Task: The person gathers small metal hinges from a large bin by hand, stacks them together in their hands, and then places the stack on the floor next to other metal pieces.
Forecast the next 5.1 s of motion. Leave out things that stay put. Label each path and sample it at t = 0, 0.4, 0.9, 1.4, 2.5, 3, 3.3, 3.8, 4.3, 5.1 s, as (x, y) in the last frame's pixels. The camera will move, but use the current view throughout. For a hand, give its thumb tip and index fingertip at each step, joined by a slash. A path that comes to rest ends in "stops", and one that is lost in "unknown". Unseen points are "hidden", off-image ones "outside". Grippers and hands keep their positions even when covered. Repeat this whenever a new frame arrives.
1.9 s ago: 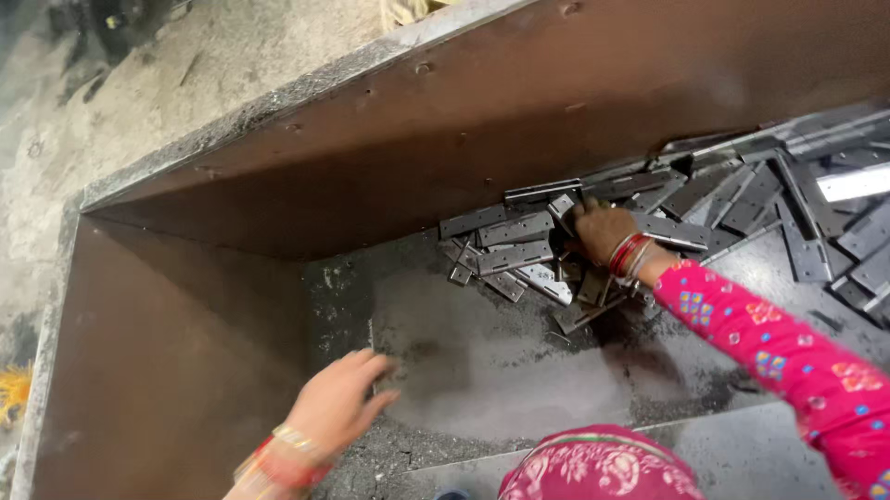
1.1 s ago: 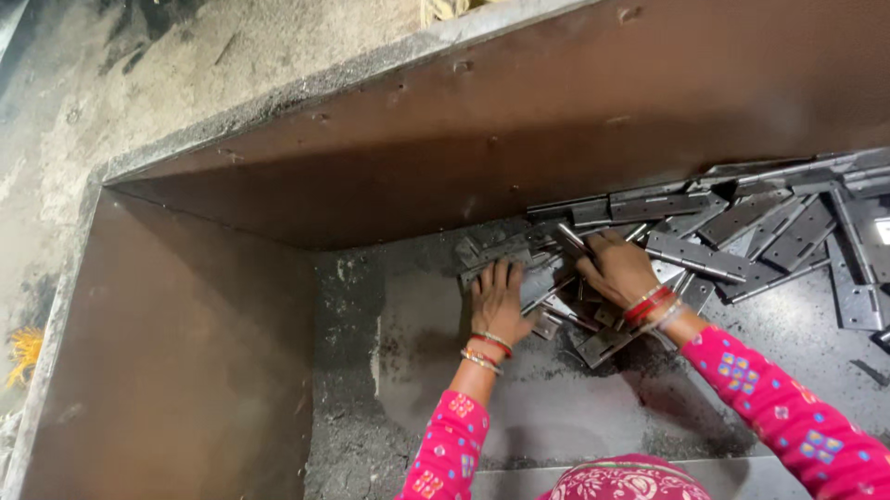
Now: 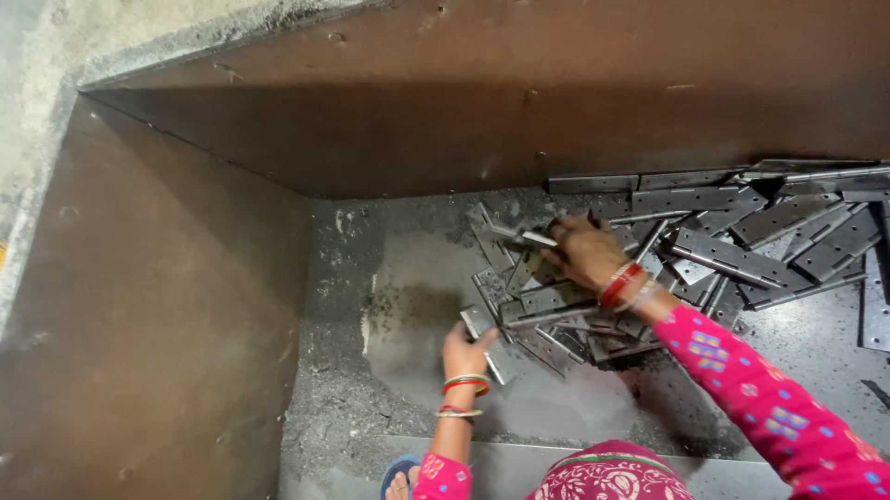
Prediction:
bunch of metal hinges: (535, 299) (569, 314) (570, 314) (565, 335) (558, 314) (553, 321) (552, 308) (542, 394) (539, 357) (533, 392)
left hand: (495, 330)/(481, 323) (539, 266)/(527, 253) (583, 285)/(546, 251) (558, 336)/(533, 290) (543, 376)/(521, 314) (548, 351)/(538, 296) (550, 337)/(541, 301) (528, 405)/(518, 343) (537, 386)/(525, 347) (524, 408)/(522, 366)
right hand: (548, 254)/(557, 236) (617, 350)/(604, 350) (578, 350)/(564, 346) (572, 358)/(564, 355) (572, 373)/(586, 323) (552, 354)/(555, 300) (548, 337)/(553, 290) (542, 423)/(549, 345) (538, 386)/(540, 341) (538, 419)/(538, 358)

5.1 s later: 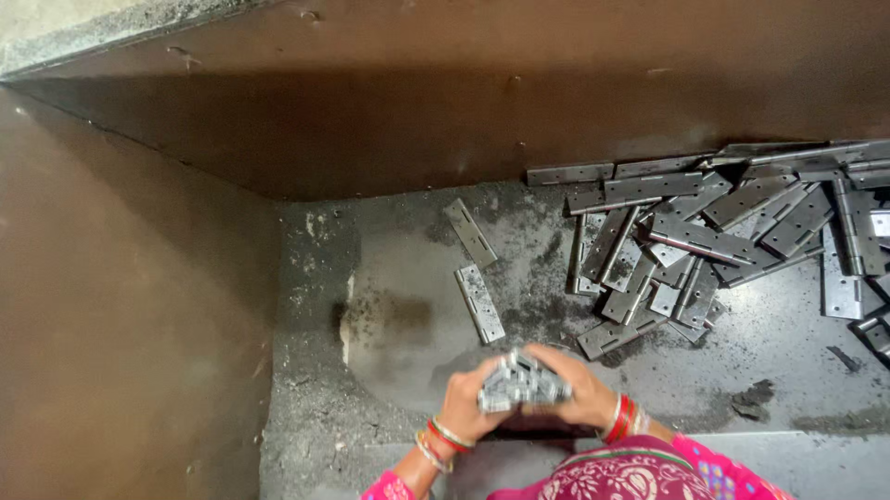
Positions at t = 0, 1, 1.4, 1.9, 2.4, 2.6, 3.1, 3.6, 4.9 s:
bunch of metal hinges: (521, 385) (421, 317) (407, 338) (445, 310) (675, 378) outside outside hidden hidden
metal hinge: (470, 232) (470, 232) (470, 232) (470, 232) (470, 232) (470, 232) (470, 232) (470, 232) (442, 217)
left hand: (514, 402)/(510, 359) (434, 341)/(418, 319) (423, 357)/(382, 315) (455, 349)/(440, 321) (695, 425)/(675, 337) outside (653, 430)/(675, 393) (517, 305)/(507, 289) (455, 240)/(435, 240)
right hand: (528, 411)/(524, 350) (435, 341)/(429, 301) (435, 366)/(413, 306) (449, 340)/(440, 312) (690, 391)/(648, 358) outside outside (709, 333)/(748, 308) (692, 307)/(710, 298)

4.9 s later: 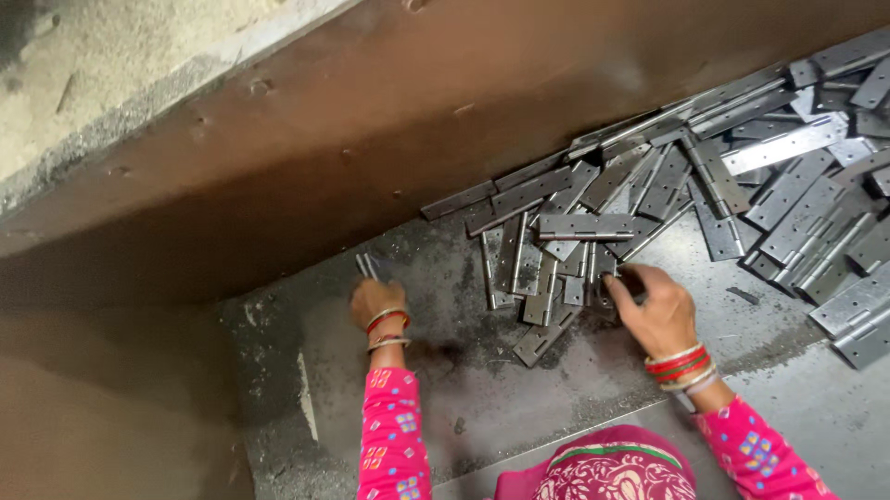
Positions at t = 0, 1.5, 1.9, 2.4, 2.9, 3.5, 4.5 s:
bunch of metal hinges: (549, 264) (566, 267) (566, 265) (550, 270) (546, 278) (544, 320) (531, 296)
left hand: (395, 283)/(377, 289) (554, 260)/(516, 235) (549, 258)/(510, 240) (534, 267)/(509, 256) (536, 284)/(498, 255) (540, 325)/(513, 293) (540, 320)/(525, 285)
right hand: (608, 282)/(623, 269) (606, 261)/(628, 280) (600, 251)/(635, 250) (597, 257)/(622, 251) (583, 272)/(602, 272) (563, 322)/(586, 300) (551, 326)/(555, 263)

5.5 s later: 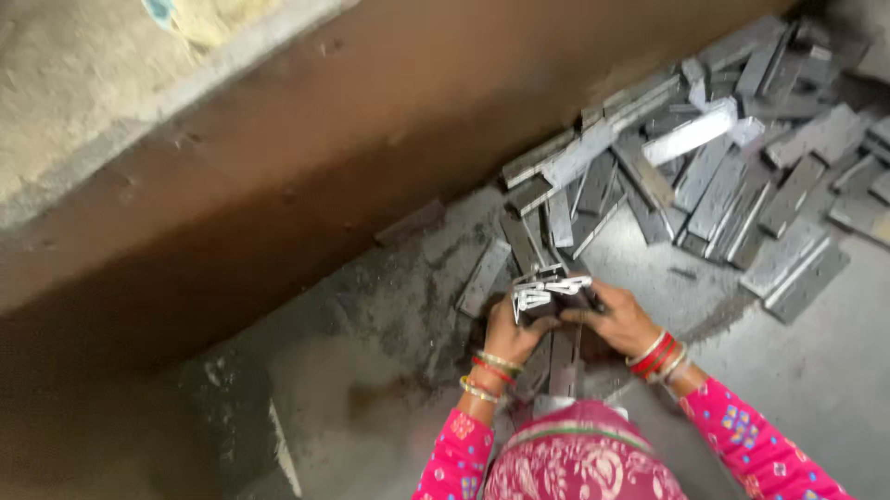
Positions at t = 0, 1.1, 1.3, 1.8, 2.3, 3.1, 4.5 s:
bunch of metal hinges: (551, 294) (660, 271) (692, 274) (641, 266) (637, 279) (809, 358) hidden
left hand: (557, 319)/(539, 278) (631, 297)/(621, 253) (649, 299)/(644, 239) (611, 284)/(619, 249) (620, 302)/(625, 245) (771, 405)/(767, 338) (523, 384)/(513, 359)
right hand: (569, 317)/(566, 283) (650, 300)/(651, 277) (689, 296)/(688, 258) (624, 296)/(626, 271) (622, 312)/(643, 250) (861, 347)/(820, 331) (554, 362)/(591, 360)

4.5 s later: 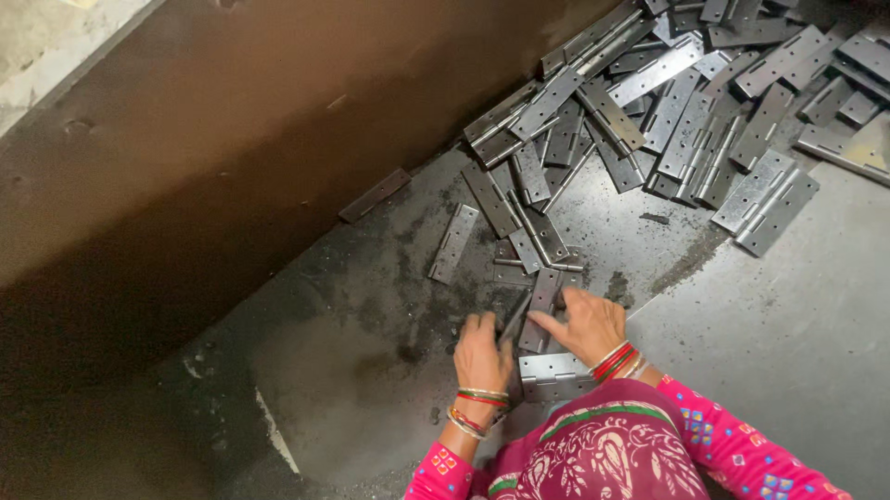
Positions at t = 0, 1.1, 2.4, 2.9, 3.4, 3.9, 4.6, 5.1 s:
stack of metal hinges: (542, 347) (513, 362) (522, 291) (548, 317) (591, 298) (604, 307) (615, 306) (616, 310)
metal hinge: (453, 243) (453, 243) (453, 243) (453, 243) (459, 226) (432, 252) hidden hidden
metal hinge: hidden hidden hidden hidden (536, 294) (536, 294) (553, 281) (541, 276)
left hand: (505, 342)/(494, 319) (498, 374)/(476, 354) (497, 301)/(493, 281) (542, 317)/(534, 299) (457, 243)/(439, 230) (450, 250)/(437, 254) (552, 298)/(534, 278) (547, 290)/(533, 283)
right hand: (535, 316)/(570, 311) (559, 379)/(557, 365) (538, 302)/(533, 293) (567, 285)/(551, 288) (589, 286)/(574, 273) (606, 288)/(586, 280) (616, 286)/(596, 273) (632, 285)/(606, 278)

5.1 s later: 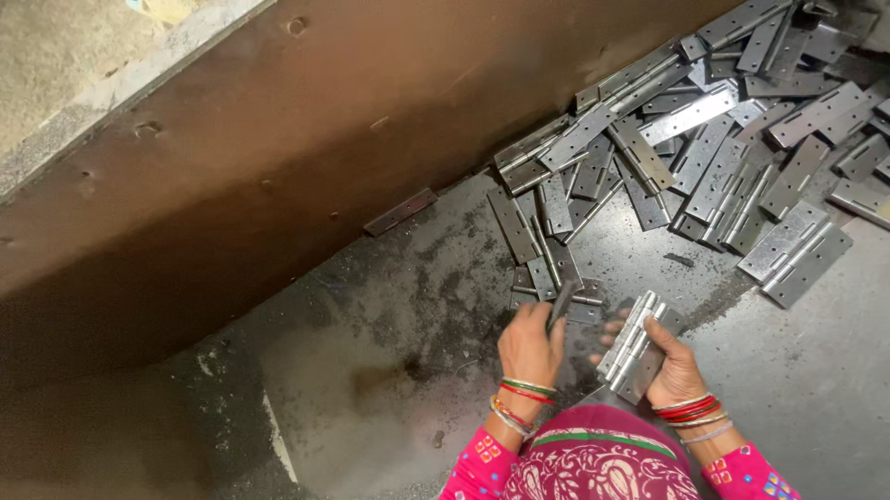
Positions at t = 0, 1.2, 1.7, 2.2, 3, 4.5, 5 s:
dark metal hinge: (399, 211) (399, 211) (399, 211) (399, 211) (418, 199) hidden hidden
metal hinge: (512, 225) (503, 214) (479, 231) (602, 329) hidden hidden hidden
metal hinge: hidden (535, 258) (535, 258) (535, 258) (535, 258) (541, 272) (534, 239)
left hand: (566, 320)/(552, 312) (515, 235)/(486, 217) (476, 236)/(470, 235) (583, 307)/(576, 297) (416, 221)/(413, 216) (533, 250)/(514, 248) (527, 258)/(520, 251)
right hand: (652, 323)/(626, 314) (637, 340)/(609, 323) (651, 330)/(616, 318) (627, 324)/(610, 306) (643, 340)/(612, 321) (642, 343)/(605, 332) (644, 347)/(611, 331)

